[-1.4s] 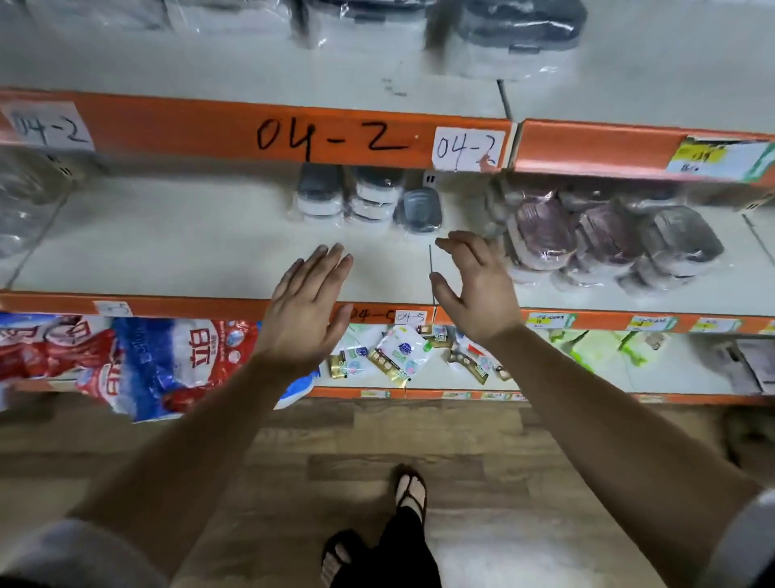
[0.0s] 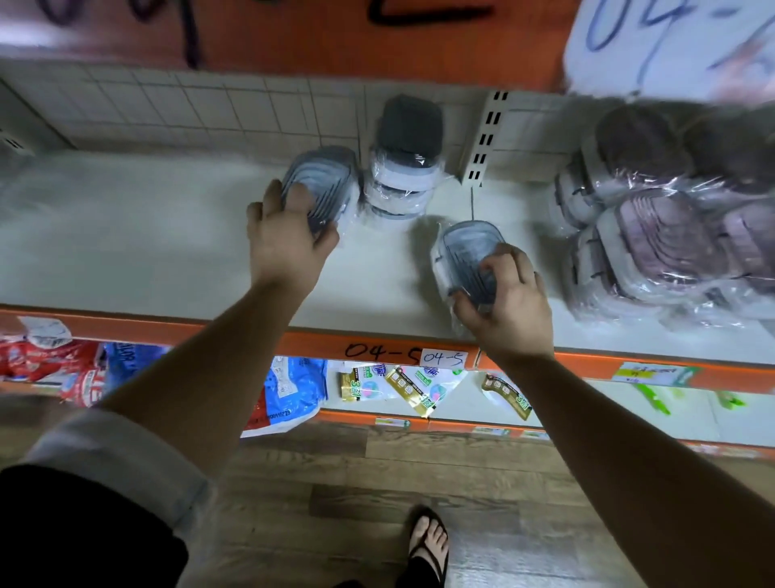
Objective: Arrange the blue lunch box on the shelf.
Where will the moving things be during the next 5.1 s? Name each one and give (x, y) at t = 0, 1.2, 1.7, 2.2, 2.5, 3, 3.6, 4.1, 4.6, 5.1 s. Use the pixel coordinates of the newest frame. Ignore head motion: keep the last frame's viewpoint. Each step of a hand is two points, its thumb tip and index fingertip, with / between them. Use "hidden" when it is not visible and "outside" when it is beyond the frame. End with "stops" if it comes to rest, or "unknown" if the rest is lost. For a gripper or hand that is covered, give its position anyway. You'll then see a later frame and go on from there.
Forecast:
blue lunch box: (322, 189) hidden outside outside outside outside hidden outside outside outside
blue lunch box: (470, 267) hidden outside outside hidden outside outside stops

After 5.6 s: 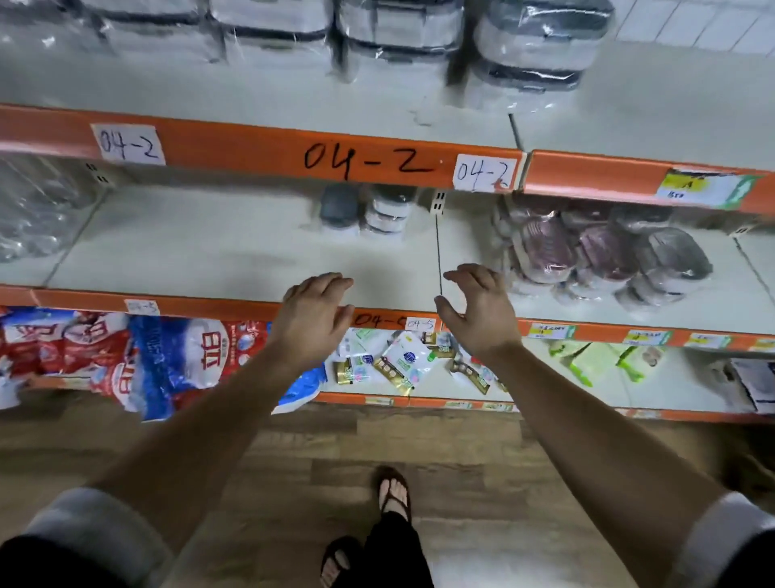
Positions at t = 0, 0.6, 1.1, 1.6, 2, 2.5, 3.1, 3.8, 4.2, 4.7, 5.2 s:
blue lunch box: (340, 207) (340, 207) (340, 224) (336, 267) (392, 321) (549, 155) (622, 66) outside outside stops
blue lunch box: (395, 198) (395, 198) (392, 193) (417, 259) (520, 321) outside (748, 82) (726, 69) (727, 70) outside outside
left hand: (349, 303)/(348, 276) (346, 240)/(337, 211) (353, 238)/(334, 226) (342, 290)/(325, 269) (390, 353)/(375, 308) (525, 212)/(512, 141) (642, 107)/(599, 33) outside (595, 4)/outside (515, 91)/(497, 110) (501, 111)/(493, 119)
right hand: (442, 300)/(448, 279) (375, 220)/(387, 179) (387, 208)/(405, 187) (409, 281)/(425, 257) (507, 357)/(517, 317) (718, 224)/(732, 184) (709, 124)/(704, 113) (672, 108)/(704, 81) (677, 101)/(702, 83) outside outside

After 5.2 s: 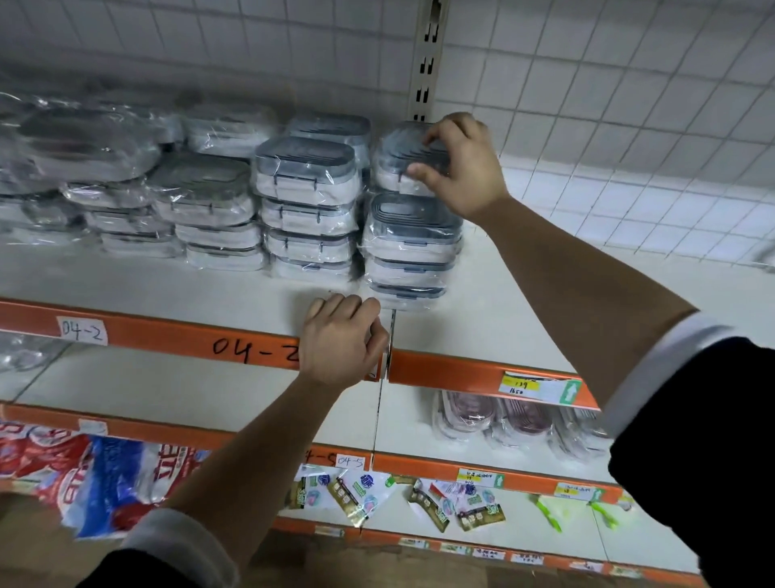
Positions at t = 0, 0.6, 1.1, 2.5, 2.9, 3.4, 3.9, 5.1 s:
blue lunch box: hidden hidden hidden (339, 334) (345, 342) (386, 377) (382, 421) (492, 339)
blue lunch box: (312, 366) (312, 366) (312, 366) (312, 366) (312, 366) (328, 358) (305, 418) (316, 336)
left hand: (370, 318)/(367, 321) (373, 319)/(366, 329) (324, 404)/(333, 366) (290, 409)/(291, 388) (303, 397)/(303, 377) (349, 376)/(334, 354) (317, 440)/(305, 425) (337, 362)/(313, 310)
right hand: (409, 169)/(428, 143) (416, 170)/(423, 143) (437, 318)/(445, 296) (316, 353)/(336, 333) (335, 357)/(349, 340) (379, 397)/(391, 379) (371, 445)/(385, 424) (509, 366)/(507, 329)

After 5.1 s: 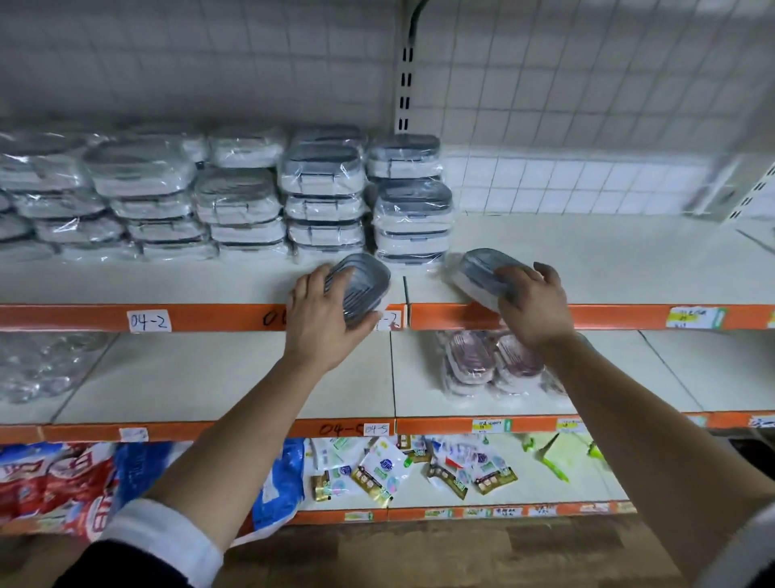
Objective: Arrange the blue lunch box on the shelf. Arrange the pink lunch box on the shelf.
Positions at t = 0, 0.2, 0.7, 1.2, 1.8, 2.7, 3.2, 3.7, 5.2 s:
blue lunch box: (489, 278) (495, 265) (489, 259) (488, 260) (489, 256) (402, 132) stops
blue lunch box: (357, 287) (381, 283) (428, 183) (419, 180) stops
left hand: (374, 310)/(345, 276) (389, 300)/(367, 267) (440, 198)/(423, 161) (417, 188)/(427, 152) (421, 232)/(415, 229) (404, 269)/(398, 275) (400, 267)/(397, 277) (433, 301)/(426, 299) (493, 364)/(470, 349)
right hand: (505, 297)/(499, 274) (508, 286)/(508, 268) (488, 270)/(510, 257) (489, 270)/(507, 256) (488, 265)/(506, 248) (408, 125)/(408, 112) (429, 125)/(428, 109) (519, 217)/(516, 205) (508, 367)/(518, 356)

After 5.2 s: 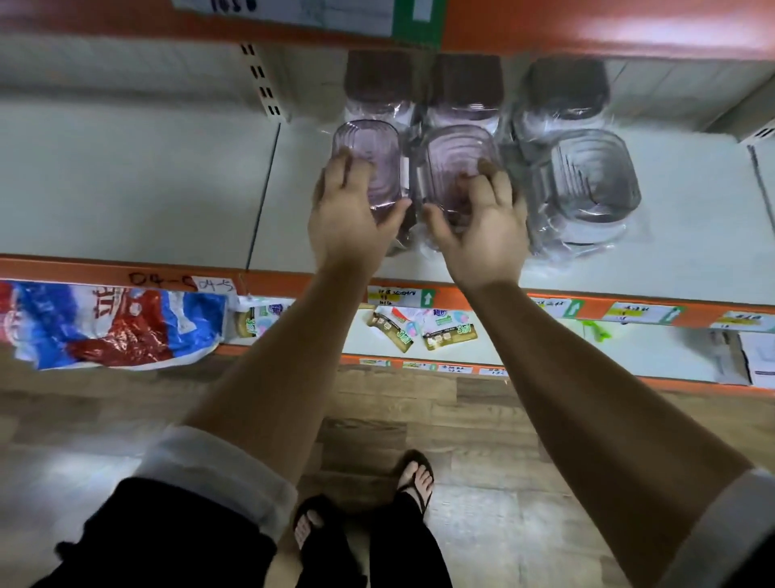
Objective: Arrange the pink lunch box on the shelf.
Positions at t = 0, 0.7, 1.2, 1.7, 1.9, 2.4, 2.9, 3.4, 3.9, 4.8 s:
pink lunch box: (371, 167) (332, 281) (42, 179) outside outside outside outside outside stops
pink lunch box: (460, 172) (476, 272) hidden outside outside outside outside outside outside outside
left hand: (403, 195)/(367, 162) (355, 339)/(323, 299) (26, 523)/outside unknown
right hand: (432, 204)/(464, 183) (450, 316)/(487, 288) unknown

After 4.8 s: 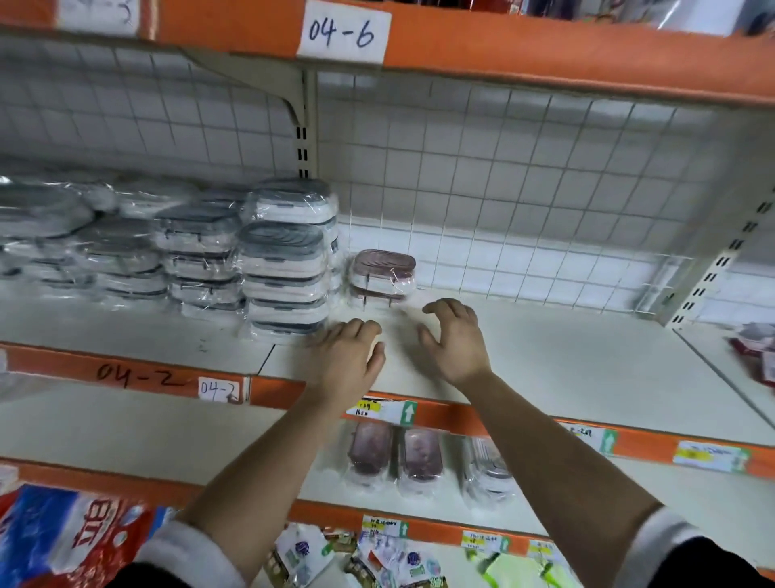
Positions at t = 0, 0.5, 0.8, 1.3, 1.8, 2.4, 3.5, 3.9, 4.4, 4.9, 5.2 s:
pink lunch box: (369, 449) (369, 449) (369, 449) (369, 449) (373, 446) (363, 491) (349, 386) (374, 372) (381, 335) (385, 317) (380, 318)
pink lunch box: (420, 455) (420, 455) (420, 455) (420, 455) (416, 453) (425, 498) (461, 386) (463, 363) (463, 358) stops
left hand: (379, 343)/(374, 335) (360, 440)/(357, 421) (342, 519)/(341, 501) (376, 497)/(370, 457) (387, 466)/(367, 447) (369, 518)/(351, 508) (345, 408)/(336, 357) (386, 402)/(367, 351) (380, 358)/(383, 320) (366, 329)/(383, 302) (366, 338)/(367, 323)
right hand: (423, 327)/(427, 312) (434, 436)/(438, 418) (421, 528)/(431, 502) (413, 513)/(429, 479) (404, 471)/(425, 462) (413, 524)/(435, 511) (469, 392)/(474, 372) (473, 369)/(484, 363) (465, 363)/(487, 359) (463, 366)/(482, 354) (460, 370)/(477, 351)

